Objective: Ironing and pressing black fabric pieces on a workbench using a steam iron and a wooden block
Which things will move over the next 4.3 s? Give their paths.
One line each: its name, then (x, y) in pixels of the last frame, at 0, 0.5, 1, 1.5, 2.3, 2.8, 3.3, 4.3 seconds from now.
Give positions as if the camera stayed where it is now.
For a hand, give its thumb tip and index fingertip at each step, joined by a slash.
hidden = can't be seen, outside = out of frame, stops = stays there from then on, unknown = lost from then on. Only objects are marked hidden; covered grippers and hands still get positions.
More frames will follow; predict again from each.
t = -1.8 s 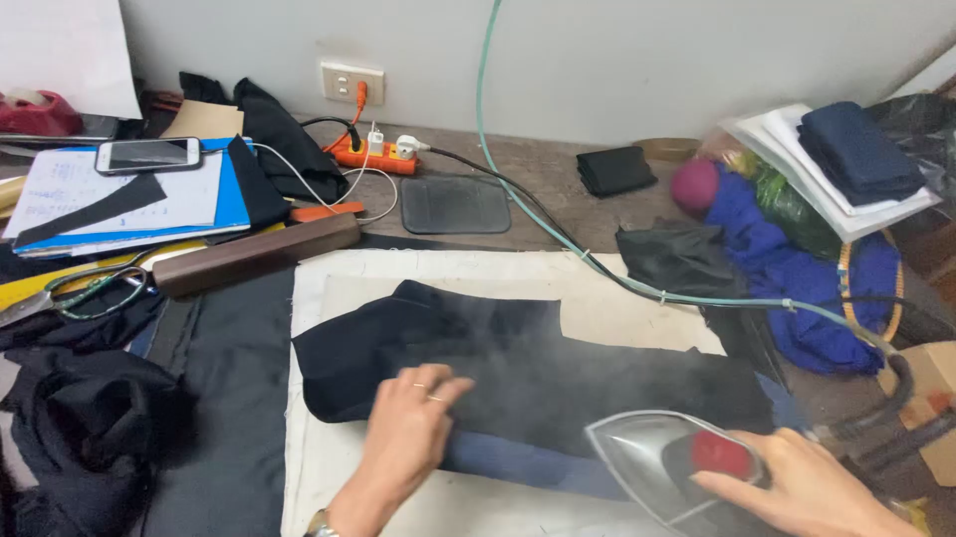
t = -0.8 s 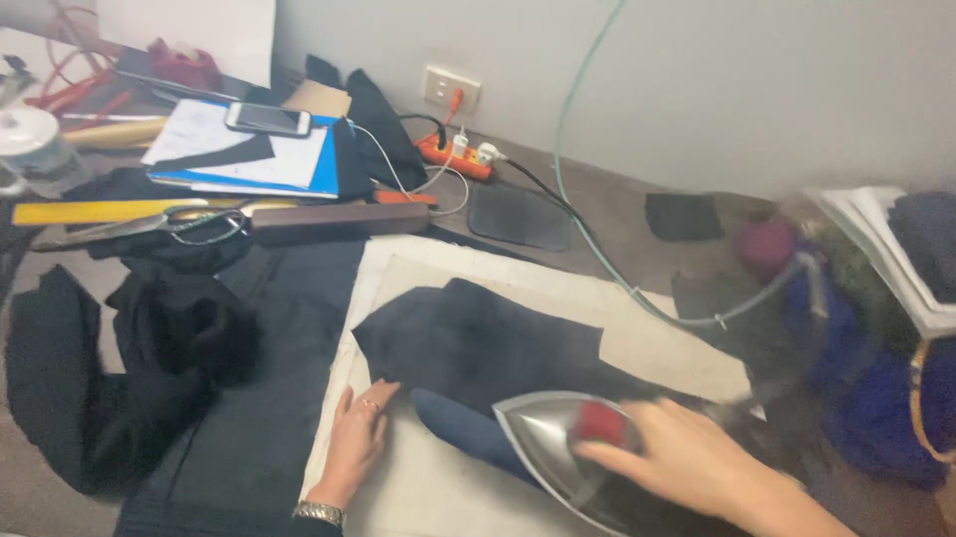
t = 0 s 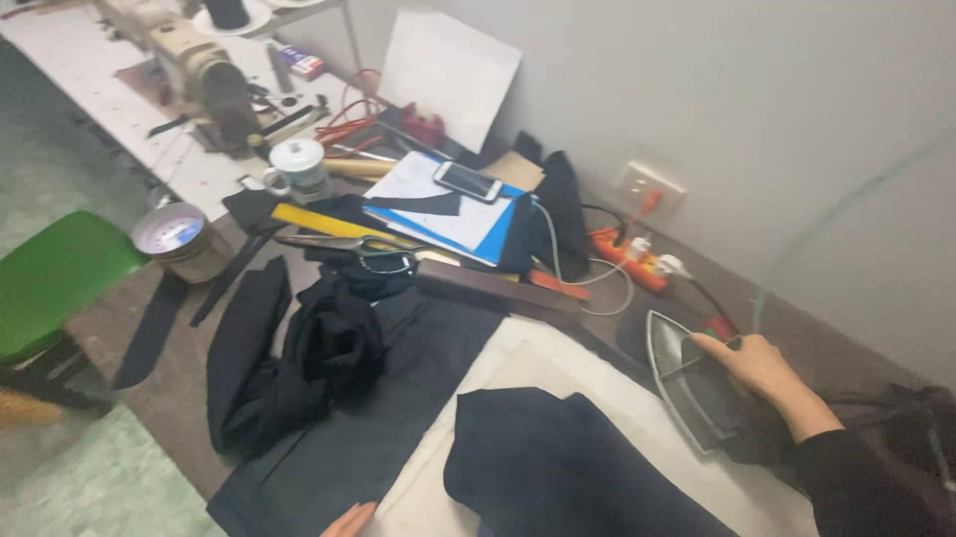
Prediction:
black fabric piece: (575, 474) (575, 474) (575, 474) (575, 474) outside outside outside outside
left hand: (369, 531)/(379, 504) (366, 513)/(374, 488) (462, 481)/(484, 448) (458, 463)/(488, 452) (458, 489)/(483, 468) (447, 463)/(463, 458) outside (444, 405)/(475, 396)
right hand: (690, 336)/(743, 382) (712, 360)/(744, 352) outside outside outside outside outside outside

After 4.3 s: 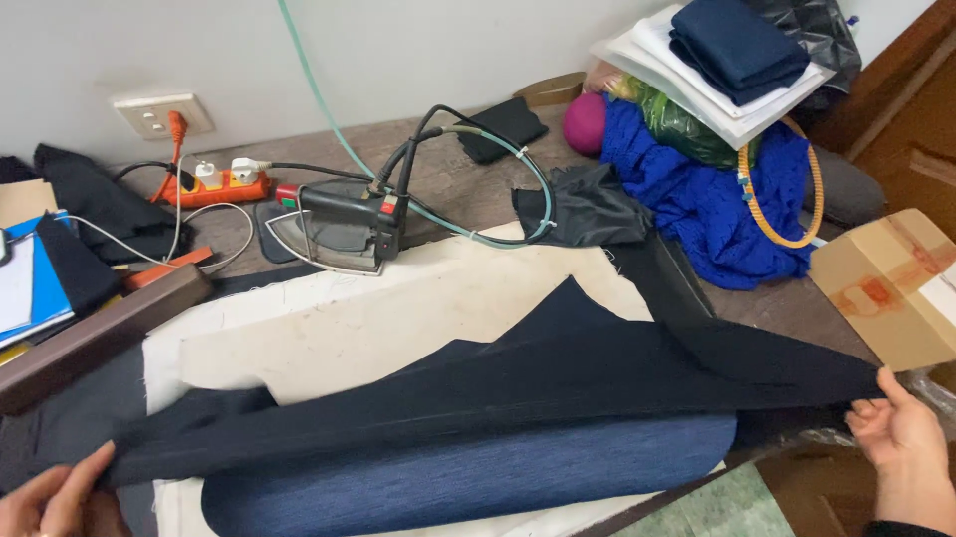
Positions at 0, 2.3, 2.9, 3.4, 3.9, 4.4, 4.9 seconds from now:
steam iron: (338, 224) (340, 237) (656, 381) (685, 463) (499, 448) (261, 490) (679, 465)
black fabric piece: (500, 391) (373, 421) (444, 406) (447, 399) (398, 405) (551, 358) (464, 388)
left hand: (82, 486)/(98, 447) (205, 522)/(216, 517) (209, 483)/(220, 503) (212, 497)/(189, 459) (178, 470)/(178, 509) (178, 506)/(174, 474) (183, 496)/(171, 479)
right hand: (879, 366)/(883, 381) (291, 223)/(325, 225) (659, 345)/(679, 359) (667, 435)/(690, 452) (428, 463)/(498, 461) outside/(271, 490) (637, 435)/(708, 452)

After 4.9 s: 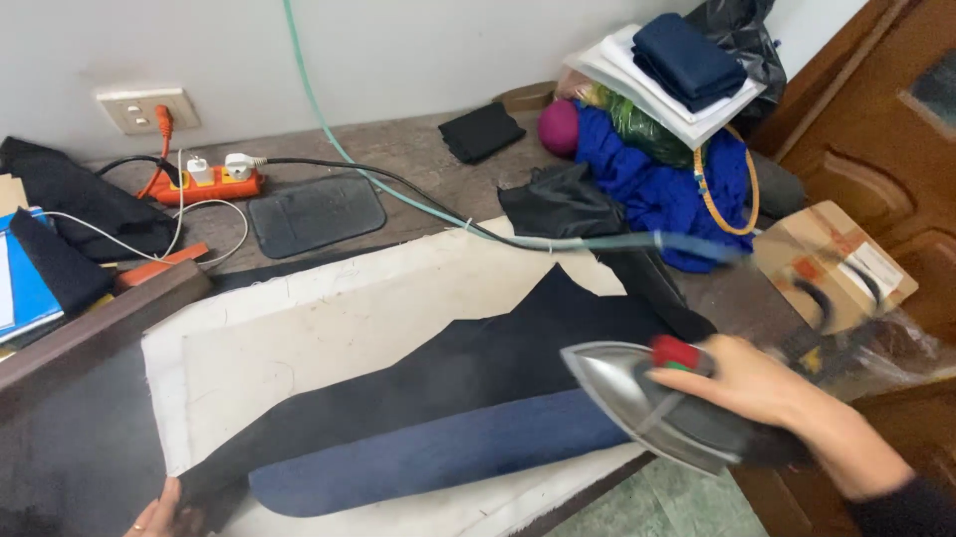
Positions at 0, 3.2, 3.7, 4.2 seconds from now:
steam iron: (680, 406) (346, 240) stops
black fabric piece: (463, 373) (531, 398) (456, 380) (456, 380)
right hand: (650, 378)/(708, 385) (764, 338)/(768, 344) (398, 225)/(390, 202) (288, 214)/(321, 208)

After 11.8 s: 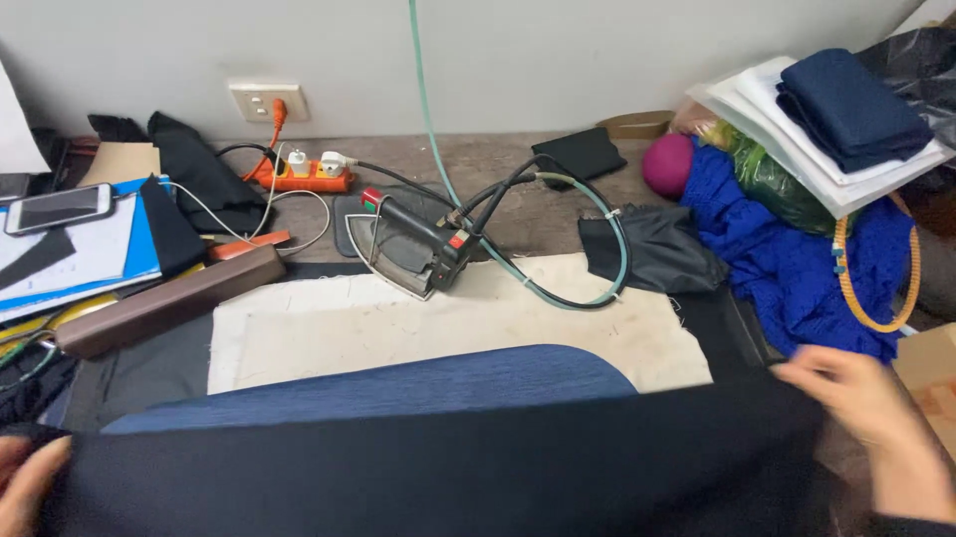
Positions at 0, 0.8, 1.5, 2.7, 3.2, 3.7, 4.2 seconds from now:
steam iron: (414, 242) (409, 249) (429, 249) (462, 441) (285, 440) (596, 418) (624, 310)
black fabric piece: (441, 474) (389, 474) (375, 472) (367, 468) (427, 479) (430, 463) (432, 450)
left hand: (92, 436)/(80, 458) (101, 454)/(112, 479) (120, 453)/(107, 461) (124, 432)/(104, 454) (121, 430)/(91, 439) (112, 433)/(78, 445) (115, 438)/(90, 455)
right hand: (780, 375)/(796, 392) (440, 243)/(440, 220) (387, 219)/(412, 229) (382, 456)/(470, 435) (138, 469)/(268, 421) (554, 393)/(601, 387) (594, 264)/(623, 284)

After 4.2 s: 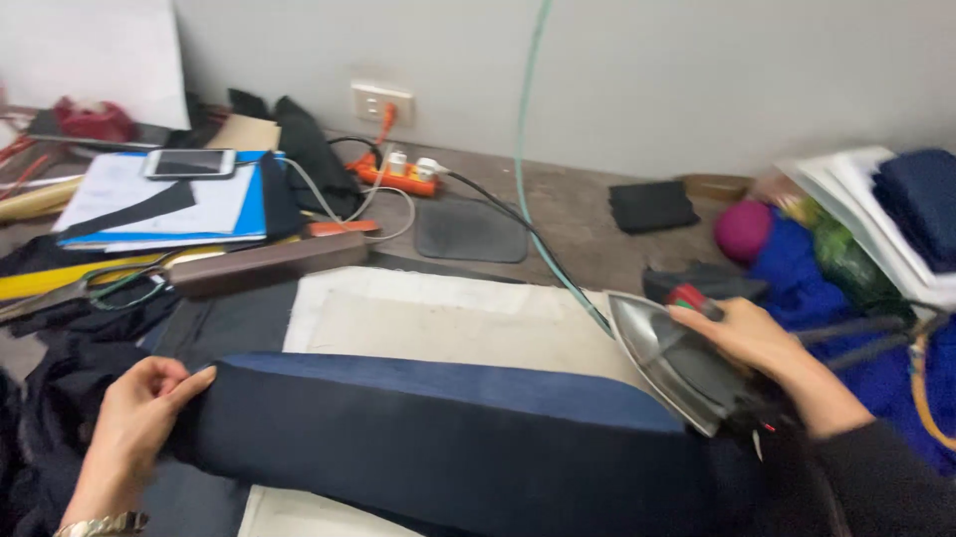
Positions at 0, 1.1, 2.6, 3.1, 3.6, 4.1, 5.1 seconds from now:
steam iron: (690, 361) (493, 259) stops
black fabric piece: (471, 455) (484, 482) (484, 482) (484, 482) (548, 523) (602, 518) (422, 446)
long brown wooden block: (269, 264) (269, 264) (298, 321) (385, 403) (572, 406) (388, 305) (411, 290)
left hand: (212, 372)/(190, 383) (224, 322)/(219, 295) (246, 366)/(263, 307) (361, 444)/(382, 380) (517, 440)/(539, 389) (364, 330)/(375, 292) unknown
right hand: (671, 310)/(695, 335) (605, 311)/(607, 295) (640, 435)/(646, 417) (694, 446)/(670, 418) (799, 463)/(772, 446) (733, 441)/(705, 403) (545, 409)/(557, 404)

